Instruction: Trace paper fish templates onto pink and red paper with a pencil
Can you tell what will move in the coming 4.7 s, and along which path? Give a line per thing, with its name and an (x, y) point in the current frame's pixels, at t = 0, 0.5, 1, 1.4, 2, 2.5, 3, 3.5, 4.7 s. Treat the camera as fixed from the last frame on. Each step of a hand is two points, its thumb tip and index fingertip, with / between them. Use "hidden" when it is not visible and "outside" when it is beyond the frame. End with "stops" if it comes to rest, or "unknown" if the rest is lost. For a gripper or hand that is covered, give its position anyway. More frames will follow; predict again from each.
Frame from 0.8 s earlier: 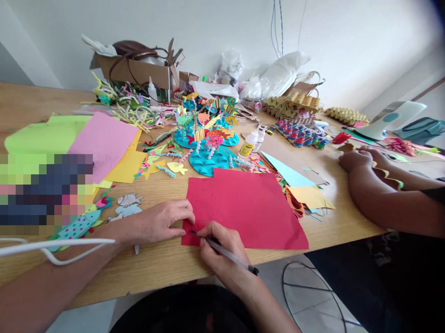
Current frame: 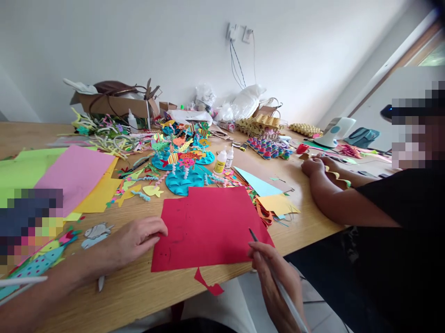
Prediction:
gray pen with black tip: (278, 284) (292, 272) (290, 227) (271, 187) (263, 178) (270, 166) (294, 144) (304, 146) (218, 201)
light blue triangular paper: (257, 184) (257, 184) (257, 184) (257, 184) (257, 187) (261, 178) (273, 155) (261, 153) (195, 228)
left hand: (157, 235)/(164, 241) (168, 211)/(174, 212) (180, 201)/(186, 203) (183, 207)/(191, 213) (171, 204)/(184, 203) (171, 205)/(185, 204) (167, 201)/(179, 201) (168, 194)/(176, 189) (147, 232)/(168, 226)
right hand: (256, 253)/(248, 246) (280, 251)/(267, 232) (284, 228)/(274, 216) (267, 195)/(264, 194) (261, 190)/(262, 184) (266, 176)/(268, 174) (281, 154)/(288, 156) (270, 153)/(279, 162) (208, 219)/(205, 208)

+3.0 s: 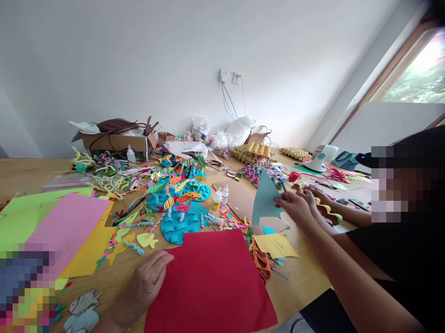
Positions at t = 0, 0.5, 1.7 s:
gray pen with black tip: (284, 190) (291, 220) (214, 260)
light blue triangular paper: (266, 199) (253, 219) (191, 298)
left hand: (162, 262)/(175, 259) (163, 258)/(172, 249) (139, 310)/(162, 299)
right hand: (273, 198)/(280, 201) (261, 224)/(270, 228) (204, 286)/(202, 268)

